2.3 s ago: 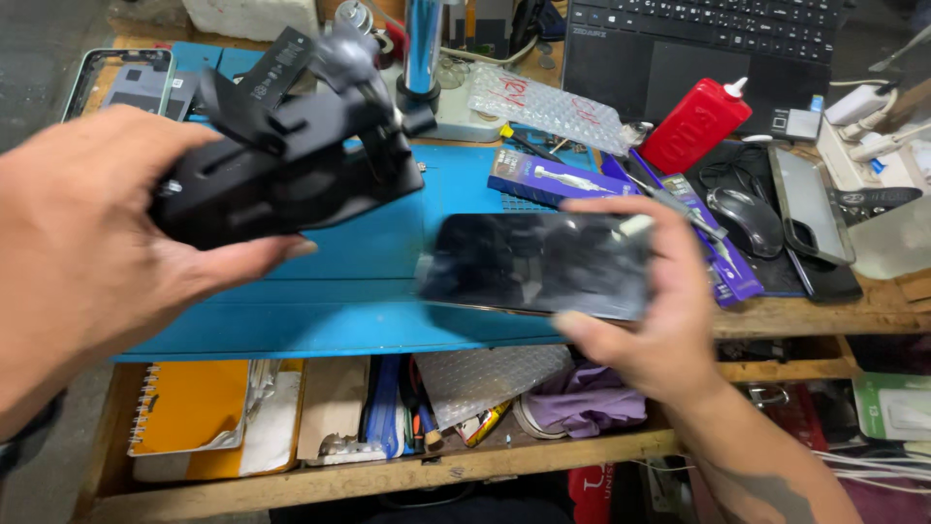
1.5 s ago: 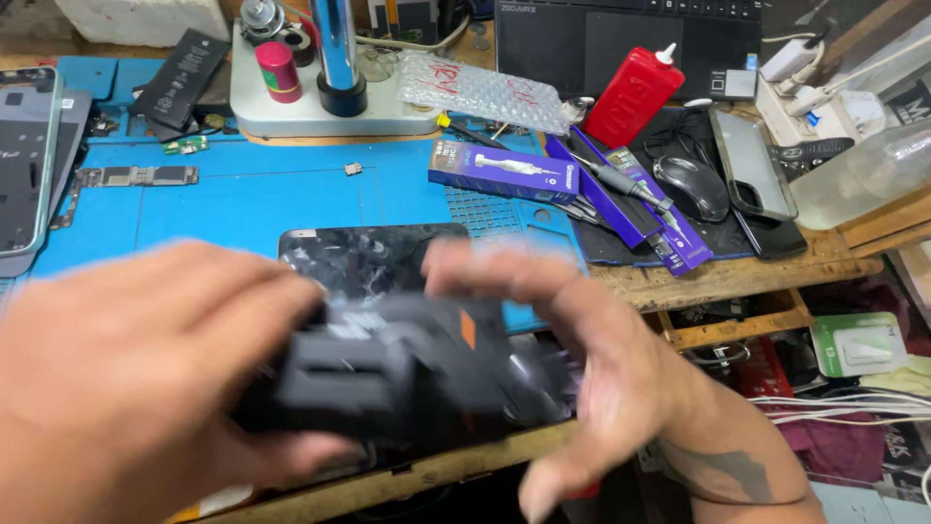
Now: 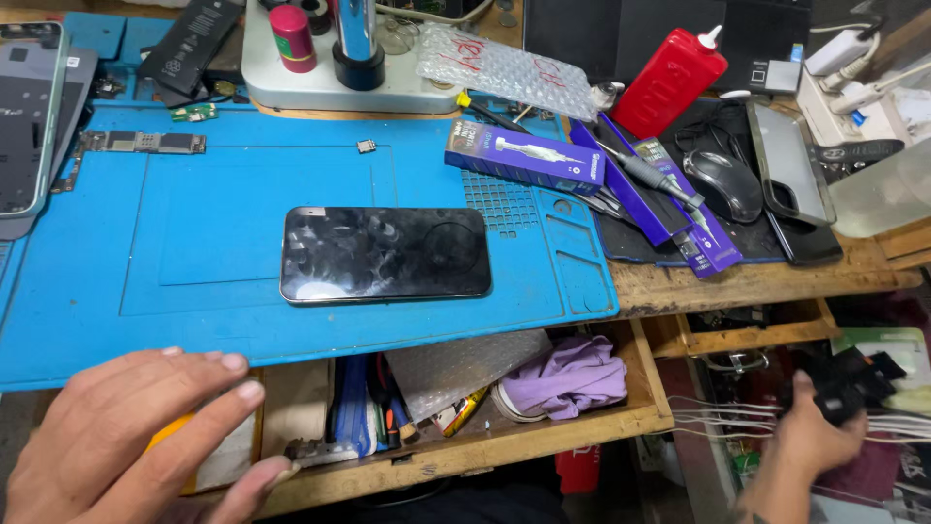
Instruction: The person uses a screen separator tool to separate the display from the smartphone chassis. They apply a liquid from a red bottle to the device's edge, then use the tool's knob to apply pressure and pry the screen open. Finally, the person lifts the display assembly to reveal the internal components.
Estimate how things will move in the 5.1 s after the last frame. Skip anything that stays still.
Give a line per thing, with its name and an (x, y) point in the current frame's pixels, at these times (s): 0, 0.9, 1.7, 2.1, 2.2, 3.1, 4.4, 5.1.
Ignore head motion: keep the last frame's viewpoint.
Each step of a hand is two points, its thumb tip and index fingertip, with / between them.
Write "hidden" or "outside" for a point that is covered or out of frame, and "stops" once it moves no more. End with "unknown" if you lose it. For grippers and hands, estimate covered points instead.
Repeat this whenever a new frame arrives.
black-screened smartphone: (386, 255) (386, 255) (386, 255) (386, 255) (386, 255) (386, 255) (364, 247) (370, 242)
left hand: (272, 454)/(252, 392) (291, 438)/(259, 379) (277, 433)/(242, 375) (300, 451)/(234, 361) (306, 451)/(231, 348) (359, 317)/(336, 193) (301, 310)/(294, 160) (302, 303)/(261, 161)
right hand: (799, 368)/(848, 371) (832, 316)/(839, 325) (734, 336)/(766, 329) (728, 351)/(766, 335) (727, 355)/(766, 336) (441, 301)/(422, 207) (444, 290)/(424, 200) (452, 265)/(430, 189)

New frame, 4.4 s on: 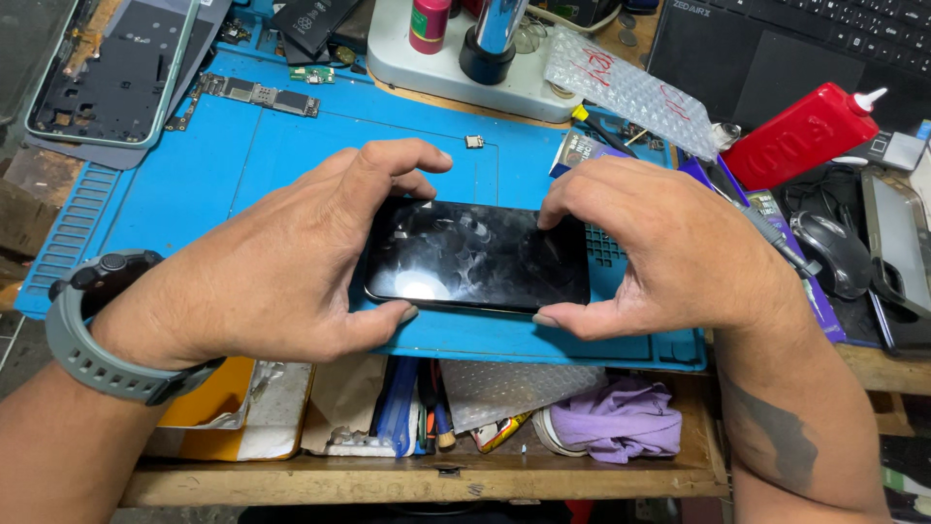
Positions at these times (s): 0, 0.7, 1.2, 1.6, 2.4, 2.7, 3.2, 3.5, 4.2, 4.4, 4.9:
black-screened smartphone: (476, 256) (484, 253) (485, 254) (489, 223) (559, 101) (523, 100) (533, 175) (531, 174) (544, 166) stops
left hand: (401, 311)/(441, 157) (408, 305)/(405, 150) (415, 320)/(400, 144) (444, 292)/(322, 80) (619, 111)/(634, 90) (609, 167)/(539, 10) (552, 273)/(548, 86) (550, 267)/(537, 84) (554, 267)/(545, 101) (554, 264)/(546, 107) (558, 261)/(531, 89)
right hand: (550, 319)/(552, 221) (565, 295)/(559, 210) (551, 320)/(541, 218) (526, 306)/(545, 196) (614, 176)/(631, 190) (569, 265)/(582, 278) (587, 248)/(658, 126) (567, 262)/(620, 145) (592, 209)/(632, 132) (598, 202)/(636, 132) (630, 183)/(642, 128)

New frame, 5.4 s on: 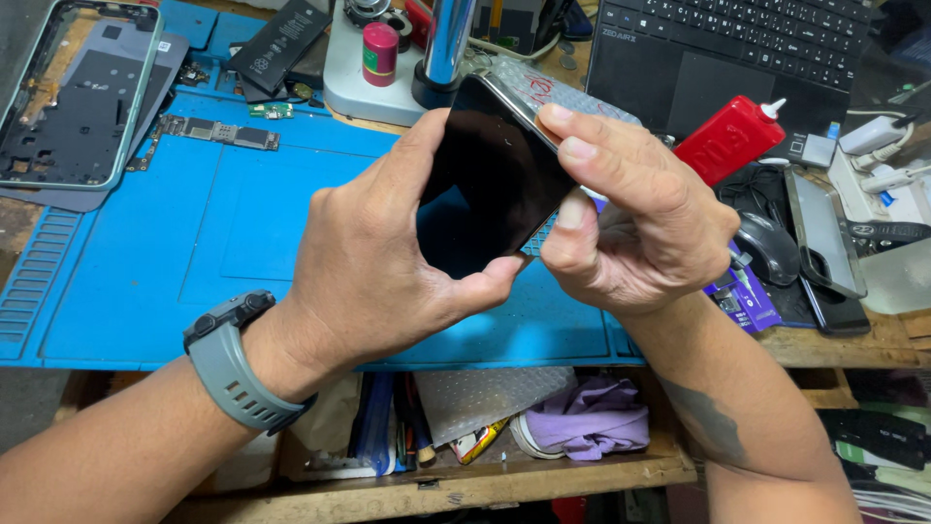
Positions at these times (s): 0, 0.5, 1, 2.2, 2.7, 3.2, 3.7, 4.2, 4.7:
black-screened smartphone: (493, 178) (496, 179) (500, 180) (499, 183) (502, 189) (497, 172) (463, 283) (446, 278) (452, 281)
left hand: (515, 264)/(466, 113) (514, 265)/(474, 113) (515, 266)/(480, 115) (517, 266)/(477, 106) (514, 273)/(471, 112) (500, 264)/(480, 119) (452, 336)/(455, 251) (395, 342)/(436, 195) (418, 313)/(445, 186)
right hand: (570, 189)/(579, 139) (584, 189)/(588, 151) (573, 194)/(620, 139) (593, 178)/(583, 153) (597, 172)/(590, 156) (723, 253)/(730, 155) (588, 362)/(599, 265) (525, 338)/(516, 228) (548, 305)/(529, 233)

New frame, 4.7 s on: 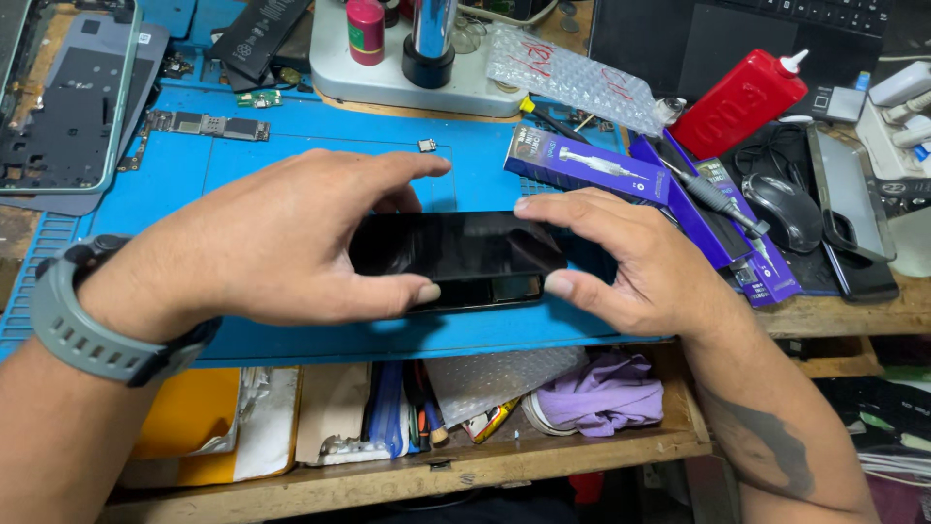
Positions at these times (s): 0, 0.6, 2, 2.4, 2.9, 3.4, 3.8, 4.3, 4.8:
black-screened smartphone: (451, 262) (441, 259) (437, 248) (443, 255) (440, 261) (433, 262) stops
left hand: (416, 295)/(440, 164) (426, 184)/(435, 158) (342, 177)/(359, 140) (344, 181)/(359, 140) (342, 185)/(360, 147) (341, 181)/(360, 136) stops
right hand: (551, 283)/(529, 210) (574, 191)/(544, 198) (587, 233)/(601, 134) (532, 320)/(569, 149) (538, 337)/(570, 170) (541, 333)/(558, 203) (540, 332)/(554, 214) (539, 337)/(548, 222) (541, 339)/(546, 230)

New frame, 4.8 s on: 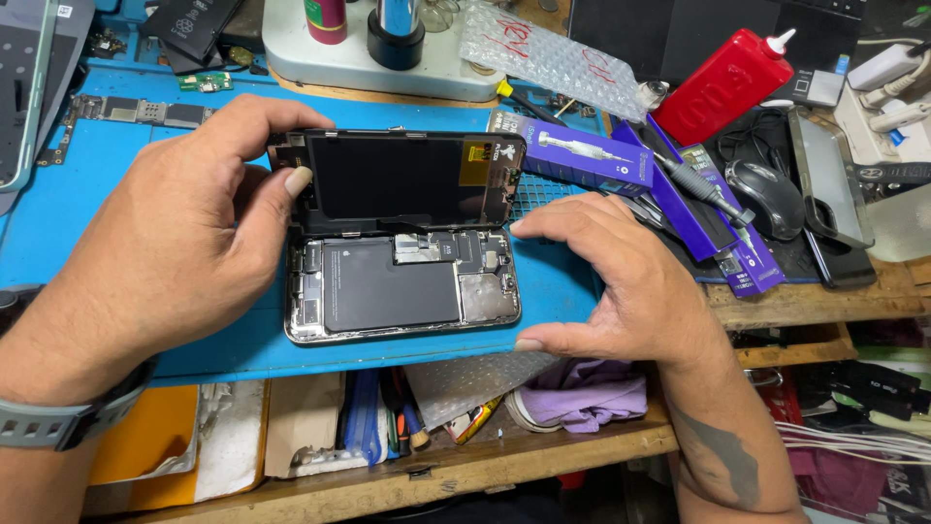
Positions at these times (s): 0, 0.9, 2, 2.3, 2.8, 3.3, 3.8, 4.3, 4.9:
right hand: (522, 346)/(524, 230) (524, 366)/(506, 255) (526, 387)/(493, 267) (528, 389)/(495, 264) (523, 378)/(497, 227) (529, 381)/(505, 265) (520, 383)/(496, 240) (521, 381)/(494, 235) (520, 378)/(510, 233)

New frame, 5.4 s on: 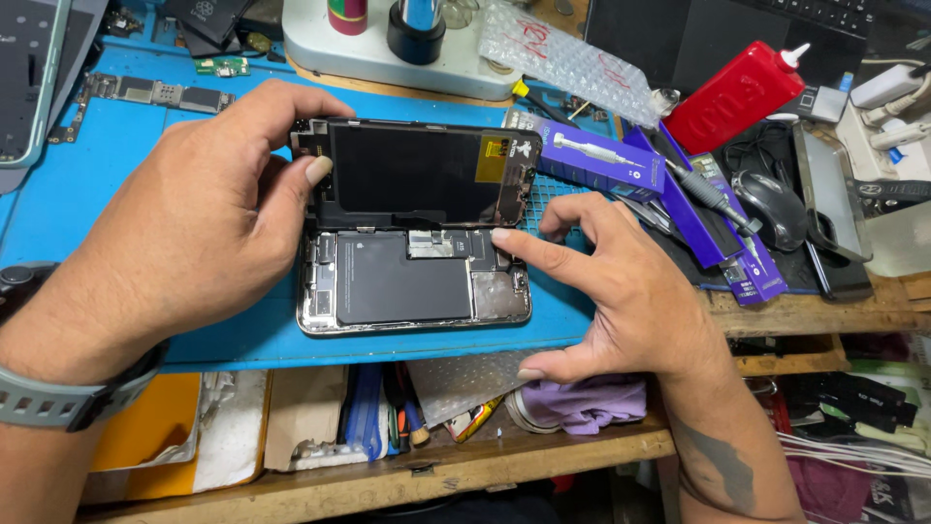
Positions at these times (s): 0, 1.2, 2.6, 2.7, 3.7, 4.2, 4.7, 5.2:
right hand: (525, 373)/(507, 235) (522, 377)/(503, 231) (525, 373)/(525, 216) (528, 371)/(530, 224) (557, 379)/(554, 211) (704, 478)/(734, 353) (679, 349)/(682, 303) (610, 163)/(609, 151)

